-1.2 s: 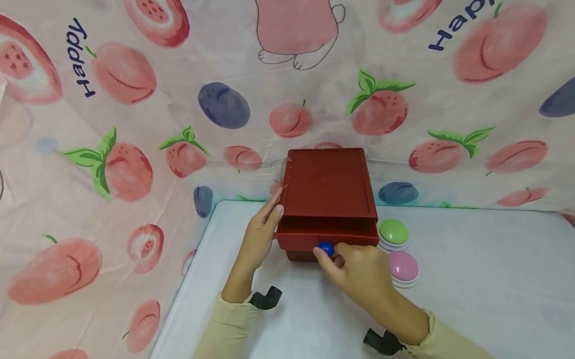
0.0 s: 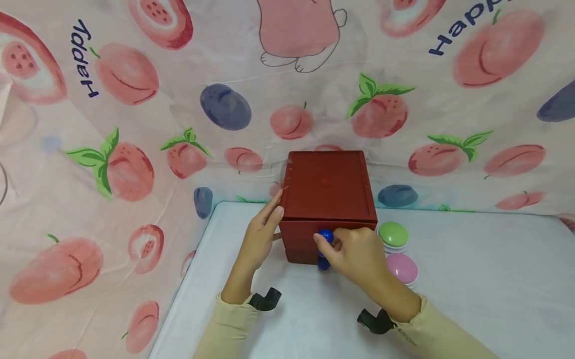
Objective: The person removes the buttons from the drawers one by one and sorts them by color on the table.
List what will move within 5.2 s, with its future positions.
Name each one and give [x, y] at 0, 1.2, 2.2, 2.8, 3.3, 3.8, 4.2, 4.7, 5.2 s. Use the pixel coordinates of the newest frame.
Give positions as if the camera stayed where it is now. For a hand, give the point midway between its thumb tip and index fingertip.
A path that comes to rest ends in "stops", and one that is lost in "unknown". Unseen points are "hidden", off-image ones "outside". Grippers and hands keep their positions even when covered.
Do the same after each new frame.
red drawer with blue knob: [324, 244] [324, 244] [325, 244] [325, 250] [325, 258] [325, 264] [325, 267] [324, 272] [324, 272]
right hand: [328, 245] [326, 252] [328, 261] [328, 273] [327, 286] [326, 296] [325, 303] [323, 311] [324, 315]

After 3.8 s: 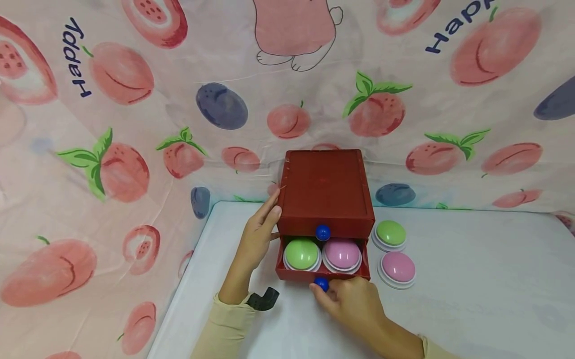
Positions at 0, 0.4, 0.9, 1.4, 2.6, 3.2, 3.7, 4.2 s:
right hand: [324, 296] [323, 303] [321, 311] [322, 314] [342, 266] stops

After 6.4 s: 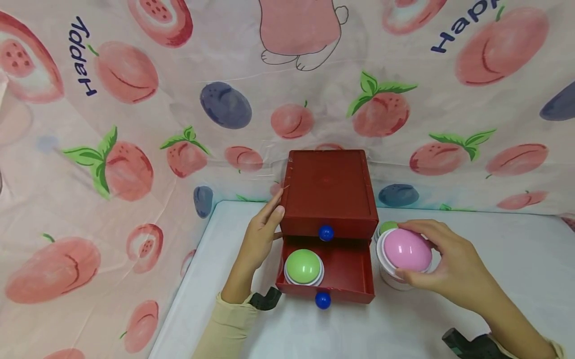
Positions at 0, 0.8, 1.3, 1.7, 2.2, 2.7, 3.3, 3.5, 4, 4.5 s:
pink button with white base: [404, 251] [444, 261] [445, 267] [444, 270] [443, 271] stops
right hand: [395, 251] [436, 257] [437, 261] [438, 264] [437, 265] [436, 267] [436, 268] [435, 267] [428, 260] [402, 255]

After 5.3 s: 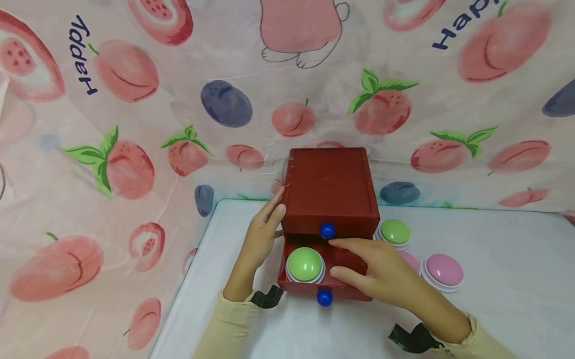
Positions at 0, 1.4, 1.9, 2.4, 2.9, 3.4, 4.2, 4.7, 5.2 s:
green button with white base: [305, 265] [305, 265] [306, 264] [309, 263] [311, 262] [322, 262] [357, 263] [377, 263] [401, 256]
right hand: [331, 258] [303, 263] [303, 265] [306, 262] [308, 260] [321, 258] [356, 260] [377, 260] [402, 253]

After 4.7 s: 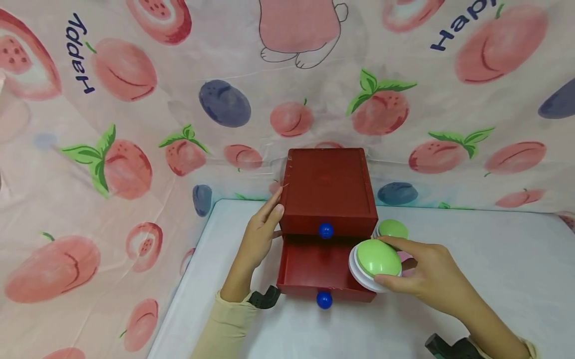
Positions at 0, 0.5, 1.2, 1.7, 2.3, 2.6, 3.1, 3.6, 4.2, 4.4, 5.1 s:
green button with white base: [376, 263] [400, 256] [419, 241] [429, 234] [433, 231] [431, 232] [430, 234] stops
right hand: [376, 260] [400, 253] [420, 239] [430, 232] [432, 228] [432, 229] [433, 230] [431, 234] [431, 234] [431, 235] [424, 232]

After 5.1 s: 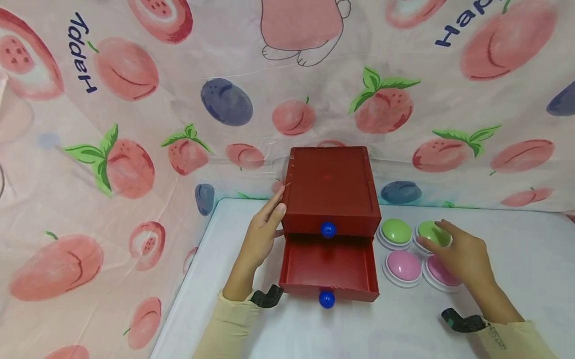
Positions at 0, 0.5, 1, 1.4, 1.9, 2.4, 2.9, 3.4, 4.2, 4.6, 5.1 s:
red drawer with blue knob: [329, 269] [329, 269] [329, 269] [329, 269] [329, 269] [329, 267] [327, 259] [328, 249] stops
right hand: [428, 231] [406, 237] [380, 257] [352, 280] [343, 292] [343, 287] [342, 274] [342, 251] [341, 256] [331, 266] [326, 265]

